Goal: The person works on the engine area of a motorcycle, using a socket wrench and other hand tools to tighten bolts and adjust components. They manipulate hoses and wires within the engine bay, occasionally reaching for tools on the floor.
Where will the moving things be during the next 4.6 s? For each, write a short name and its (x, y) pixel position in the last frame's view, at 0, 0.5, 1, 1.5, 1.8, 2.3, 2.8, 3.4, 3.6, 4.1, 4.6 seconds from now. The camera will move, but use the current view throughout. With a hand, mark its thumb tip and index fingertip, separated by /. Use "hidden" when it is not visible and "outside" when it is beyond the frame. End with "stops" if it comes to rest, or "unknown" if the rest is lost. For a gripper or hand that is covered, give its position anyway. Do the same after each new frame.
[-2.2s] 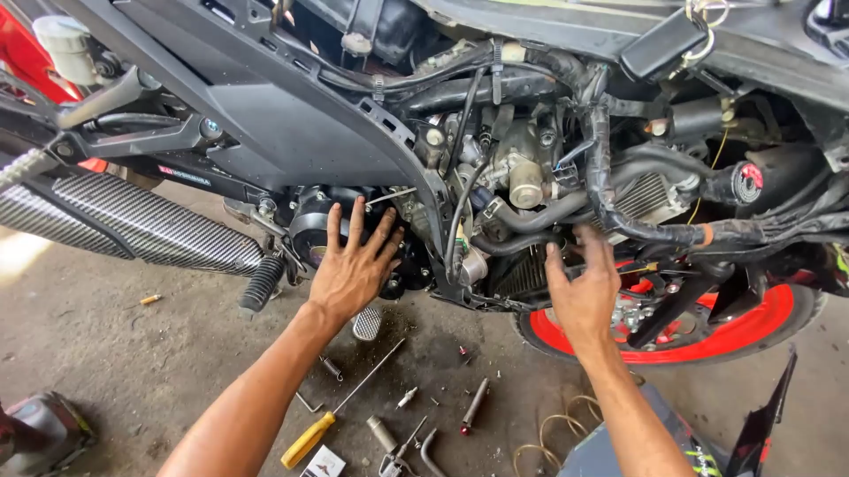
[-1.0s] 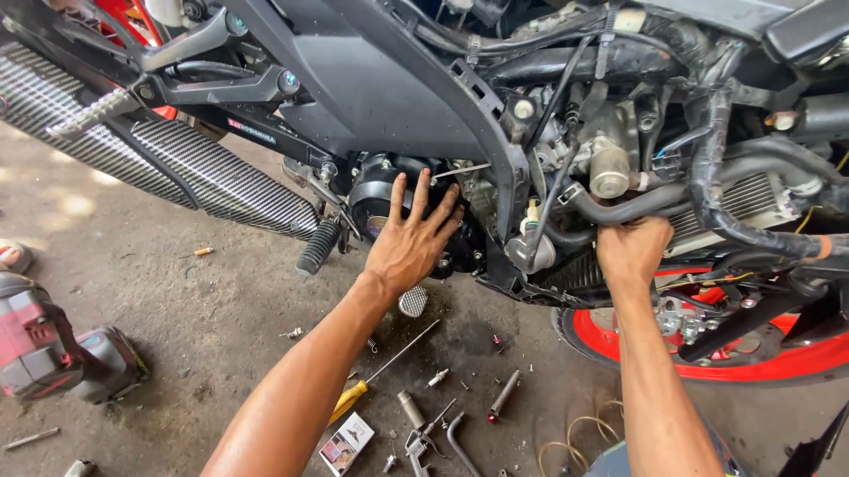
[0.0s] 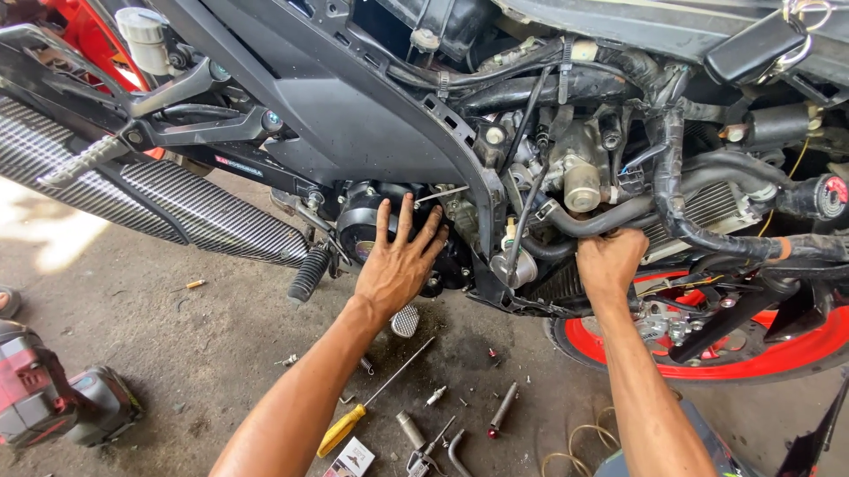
black spark plug cap with lead: hidden hidden hidden hidden hidden hidden hidden hidden hidden (605, 301) (638, 289)
left hand: (427, 266)/(443, 233) (428, 267)/(445, 232) (429, 270)/(446, 234) (427, 268)/(444, 234) (426, 269)/(444, 236) (426, 267)/(443, 232) (425, 272)/(443, 235) (426, 272)/(446, 234) (426, 276)/(447, 236) (576, 331)/(554, 277) (620, 294)/(625, 312)
right hand: (587, 220)/(584, 231) (585, 229)/(581, 238) (591, 235)/(582, 239) (587, 237)/(581, 239) (589, 240)/(584, 240) (583, 227)/(583, 234) (576, 219)/(583, 229) (586, 219)/(596, 215) (599, 234)/(609, 227) (680, 272)/(625, 276) (671, 276)/(635, 278)

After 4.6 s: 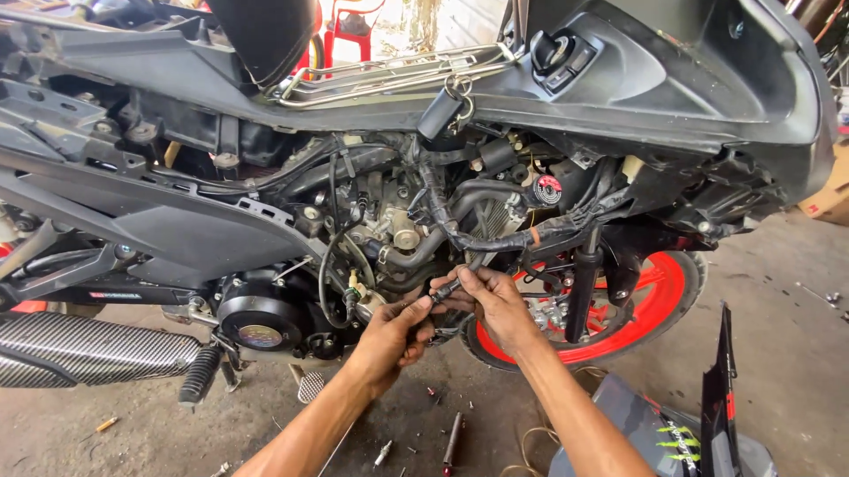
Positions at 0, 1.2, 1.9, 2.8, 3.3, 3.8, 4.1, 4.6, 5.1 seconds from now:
long metal spark plug tube socket: (452, 441) (452, 441) (452, 441) (452, 441) (456, 436) (456, 467) (459, 461) (469, 464) (489, 341)
left hand: (429, 299)/(444, 311) (437, 311)/(427, 296) (432, 304)/(430, 326) (364, 455)/(352, 462) outside (401, 463)/(400, 460) (451, 466)/(457, 444) (419, 438)/(434, 445) (383, 420)/(383, 411)
right hand: (462, 273)/(442, 282) (448, 279)/(440, 280) (439, 282)/(426, 283) (458, 435)/(465, 434) (458, 427)/(477, 416) (464, 475)/(476, 456) (498, 455)/(487, 455) outside/(511, 470) (522, 359)/(528, 339)

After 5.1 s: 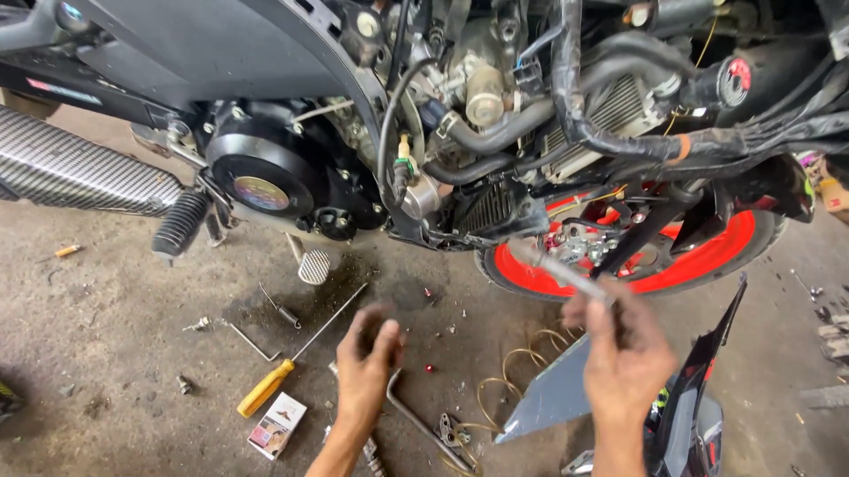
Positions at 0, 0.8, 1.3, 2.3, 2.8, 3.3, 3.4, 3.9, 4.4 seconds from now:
black spark plug cap with lead: hidden hidden (525, 130) (480, 140) (460, 145) hidden hidden hidden hidden
long metal spark plug tube socket: (564, 273) (570, 189) hidden hidden hidden hidden hidden hidden hidden
L-shaped metal wrench handle: (422, 427) (422, 427) (422, 427) (422, 427) (422, 427) (431, 429) (427, 430) (426, 426) (414, 367)
left hand: (394, 324)/(393, 313) (544, 192)/(556, 142) (496, 125)/(492, 113) (500, 113)/(509, 127) (506, 293)/(507, 297) (383, 423)/(404, 405) (390, 425)/(409, 404) (415, 417)/(432, 406) (428, 383)/(433, 378)
right hand: (597, 303)/(604, 281) (575, 199)/(594, 178) (536, 141)/(537, 138) (497, 130)/(498, 117) (521, 136)/(516, 138) (510, 187)/(529, 181) (508, 235)/(521, 237) (414, 433)/(419, 420) (420, 405)/(430, 383)

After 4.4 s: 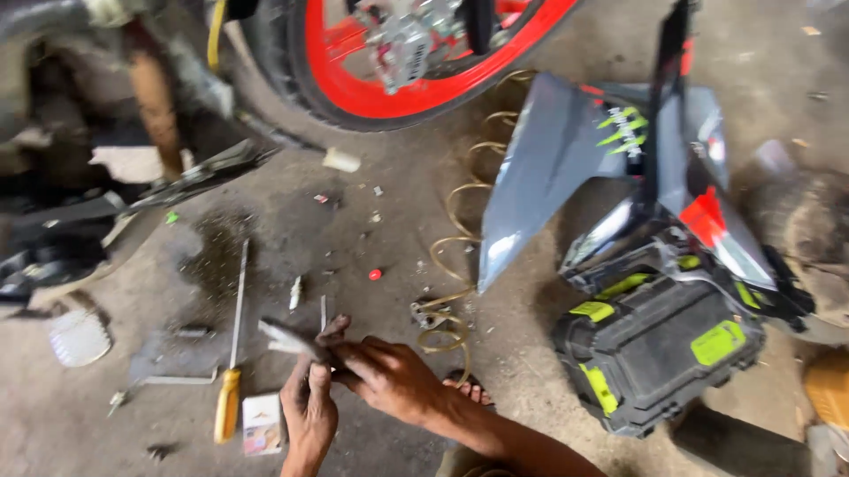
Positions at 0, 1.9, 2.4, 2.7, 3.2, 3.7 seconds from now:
L-shaped metal wrench handle: (302, 344) hidden hidden (158, 363) (209, 341) hidden

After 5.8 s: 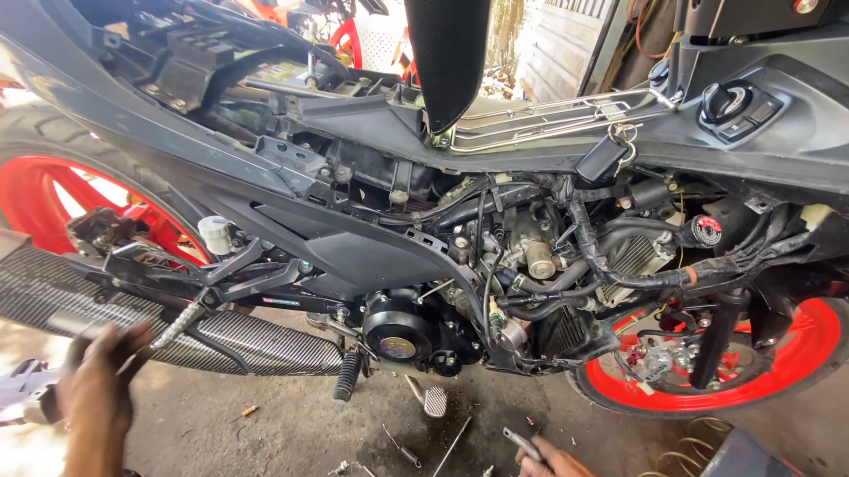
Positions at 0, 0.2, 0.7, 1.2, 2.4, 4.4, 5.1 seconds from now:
L-shaped metal wrench handle: (527, 447) (534, 426) (571, 451) (621, 456) (607, 337) (507, 260) (562, 300)
shiny deep socket: (171, 356) (255, 277) (546, 348) (615, 355) hidden hidden hidden
left hand: (114, 328)/(110, 333) (291, 285)/(292, 276) (534, 344)/(526, 328) (593, 358)/(593, 342) (606, 384)/(571, 364) (418, 255)/(424, 219) (539, 336)/(551, 294)
right hand: (523, 453)/(516, 456) (523, 425)/(513, 420) (585, 359)/(570, 380) (607, 381)/(603, 352) (620, 296)/(616, 287) (601, 287)/(600, 279) (579, 290)/(576, 285)

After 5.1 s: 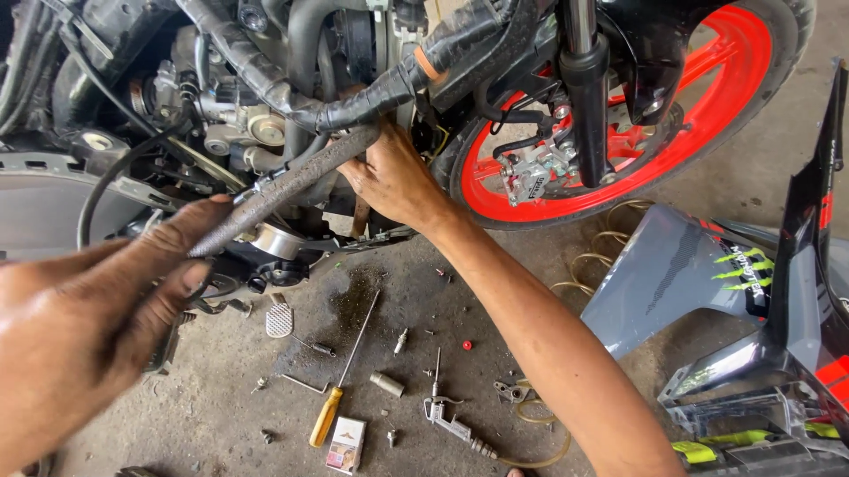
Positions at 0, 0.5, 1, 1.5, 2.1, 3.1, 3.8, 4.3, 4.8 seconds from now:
L-shaped metal wrench handle: (276, 193) (219, 125) (261, 206) (277, 205) (395, 211) (398, 225) hidden hidden hidden
left hand: (198, 290)/(221, 204) (92, 77)/(9, 87) (202, 292)/(165, 324) (214, 276)/(189, 313) (406, 293)/(414, 297) (409, 268)/(404, 221) unknown
right hand: (331, 154)/(327, 147) (329, 170)/(326, 147) (328, 154)/(323, 139) (329, 153)/(309, 102) (331, 151)/(319, 105) (325, 157)/(332, 159) (339, 176)/(356, 130) (332, 152)/(358, 146) (328, 143)/(355, 140)

